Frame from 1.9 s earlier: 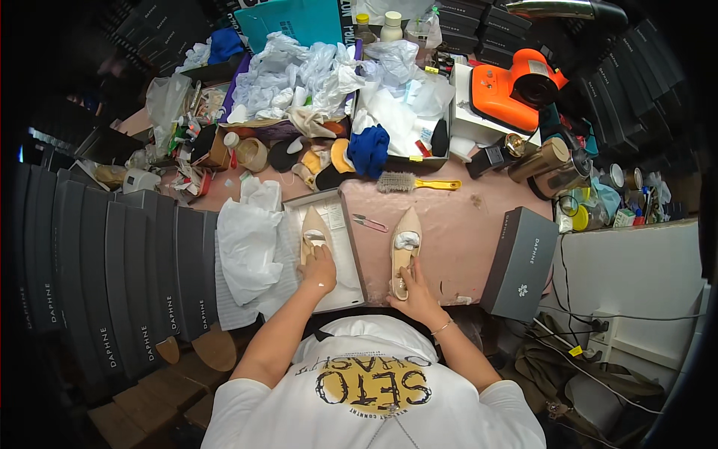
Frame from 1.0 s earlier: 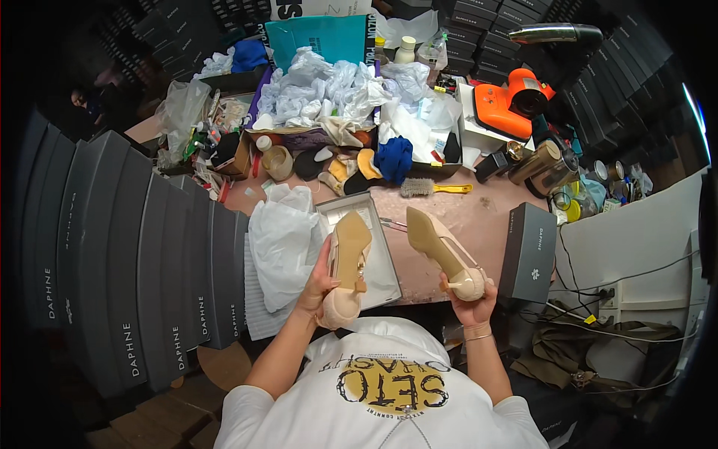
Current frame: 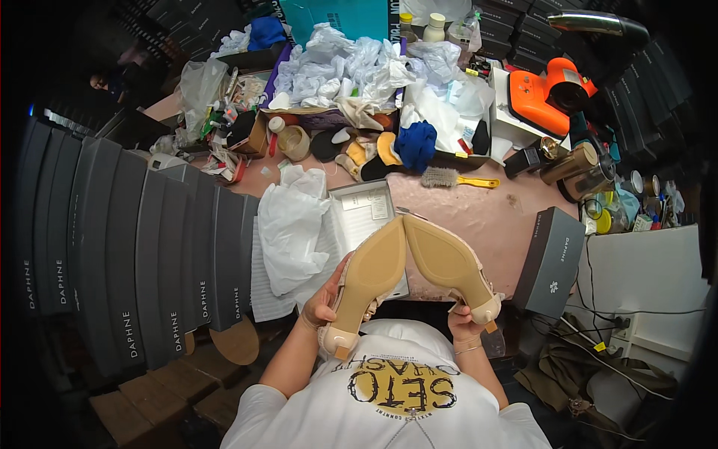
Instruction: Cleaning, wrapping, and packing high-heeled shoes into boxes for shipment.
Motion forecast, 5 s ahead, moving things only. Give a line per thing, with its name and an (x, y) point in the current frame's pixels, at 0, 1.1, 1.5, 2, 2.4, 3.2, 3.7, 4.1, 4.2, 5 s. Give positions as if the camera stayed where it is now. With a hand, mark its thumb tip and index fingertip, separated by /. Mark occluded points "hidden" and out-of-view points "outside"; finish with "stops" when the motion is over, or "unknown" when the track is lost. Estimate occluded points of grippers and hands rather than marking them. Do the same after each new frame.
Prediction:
beige high-heeled shoe: (366, 281) (394, 280) (386, 287) (390, 254) (438, 245) (427, 276) (418, 278) (466, 260) (462, 266) (486, 283)
beige high-heeled shoe: (449, 267) (356, 246) stops
white shoe dust bag: (288, 238) (288, 238) (288, 238) (288, 238) (298, 240) (358, 225) (381, 225) (455, 251) (452, 258) (492, 282)
left hand: (332, 318)/(354, 253) (373, 248)/(405, 255) (360, 256)/(398, 271) (361, 240)/(380, 237) (323, 210)/(315, 211) (363, 269)/(383, 243) (371, 247)/(373, 237) (450, 328)/(468, 319) (466, 342)/(477, 336) (419, 290)/(399, 253)
right hand: (492, 298)/(476, 282) (410, 294)/(427, 244) (378, 253)/(400, 208) (394, 318)/(398, 279) (509, 270)/(464, 251) (458, 274)/(432, 266) (460, 282)/(432, 259) (486, 278)/(477, 253) (490, 280)/(482, 254) (510, 278)/(501, 262)

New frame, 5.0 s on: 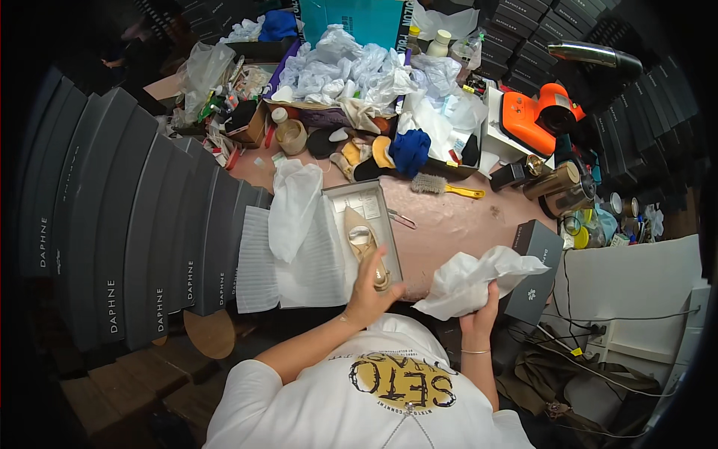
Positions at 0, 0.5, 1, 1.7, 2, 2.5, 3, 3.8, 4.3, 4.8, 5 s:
beige high-heeled shoe: (469, 283) (388, 235) (370, 235) (350, 235) (352, 236) (355, 239) (355, 237) (356, 236) (352, 238) (355, 235) (354, 230)
beige high-heeled shoe: (363, 242) (320, 241) (337, 242) (439, 247) stops
white shoe dust bag: (476, 281) (387, 233) (371, 235) (353, 237) (355, 236) (357, 239) (356, 235) (355, 236) (355, 239) (362, 243) (367, 245)
white ribbed wrapping sheet: (292, 269) (292, 269) (292, 269) (292, 269) (292, 269) (292, 269) (292, 269) (292, 269) (288, 264) (308, 242) (328, 225)
left hand: (405, 286)/(387, 250) (313, 263)/(320, 248) (352, 267)/(349, 254) (365, 275)/(371, 269) (372, 272)/(374, 268) (371, 272)/(373, 270) (374, 271)/(378, 266) (378, 279)/(385, 265) (374, 273)/(379, 265) (376, 269)/(381, 265) (373, 265)/(380, 262)
right hand: (492, 279)/(483, 264) (385, 268)/(381, 254) (357, 303)/(357, 263) (378, 254)/(379, 244) (377, 251)/(378, 243) (381, 247)/(383, 241) (373, 225)/(369, 210) (374, 278)/(362, 267) (378, 240)/(381, 238) (390, 223)/(393, 222) (418, 197)/(423, 200)

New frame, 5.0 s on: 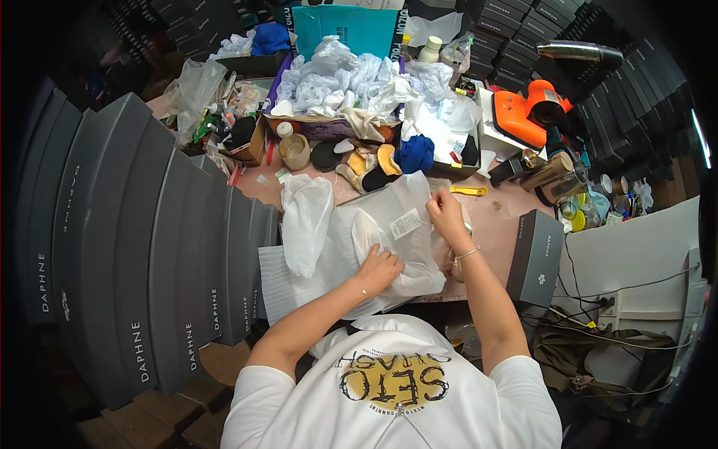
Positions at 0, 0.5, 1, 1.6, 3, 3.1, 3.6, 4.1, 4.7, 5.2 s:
beige high-heeled shoe: (458, 260) (458, 260) (458, 260) (458, 260) (471, 236) (461, 243) (365, 261) (383, 263) (372, 254) (385, 248)
white shoe dust bag: (305, 221) (305, 221) (305, 221) (305, 221) (320, 255) (319, 260) (319, 260) (303, 270) (341, 218) (357, 241)
white ribbed wrapping sheet: (359, 236) (390, 230) (385, 240) (405, 232) stops
shoebox lid with white interior: hidden hidden hidden (323, 289) (323, 289) (323, 289) (309, 270) stops
left hand: (391, 272)/(397, 268) (397, 276)/(404, 269) (364, 334)/(351, 335) (402, 312)/(398, 296) (312, 201)/(314, 216) (305, 193)/(300, 201) (306, 297)/(291, 272) (323, 257)/(323, 241) (345, 252)/(341, 249) (326, 256)/(324, 253)
right hand: (431, 201)/(435, 203) (473, 186)/(479, 186) (384, 216)/(390, 201) (372, 274)/(368, 265) (477, 290)/(480, 270) (482, 302)/(474, 280) (407, 248)/(385, 247) (437, 241)/(405, 250) (379, 275)/(378, 259) (393, 268)/(382, 258)

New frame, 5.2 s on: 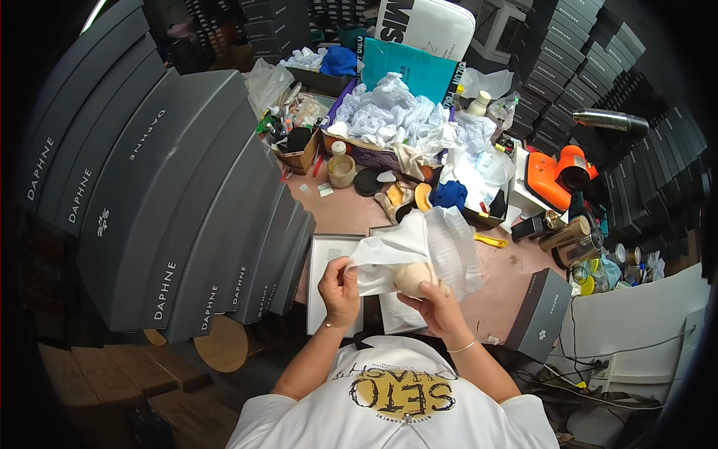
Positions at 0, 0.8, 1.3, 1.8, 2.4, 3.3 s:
beige high-heeled shoe: (408, 269) (390, 281) (386, 287) (345, 281) (406, 267) (396, 280)
white shoe dust bag: (392, 250) (385, 279) (401, 276) (350, 265) (404, 261) (401, 259)
left hand: (355, 265)/(353, 263) (355, 290)/(356, 288) (367, 286)/(363, 283) (334, 294)/(335, 278) (408, 275)/(405, 263) (364, 237)/(362, 230)
right hand: (411, 290)/(402, 280) (394, 305)/(396, 282) (439, 257)/(437, 241) (362, 357)/(351, 350) (407, 296)/(412, 270) (404, 308)/(404, 286)

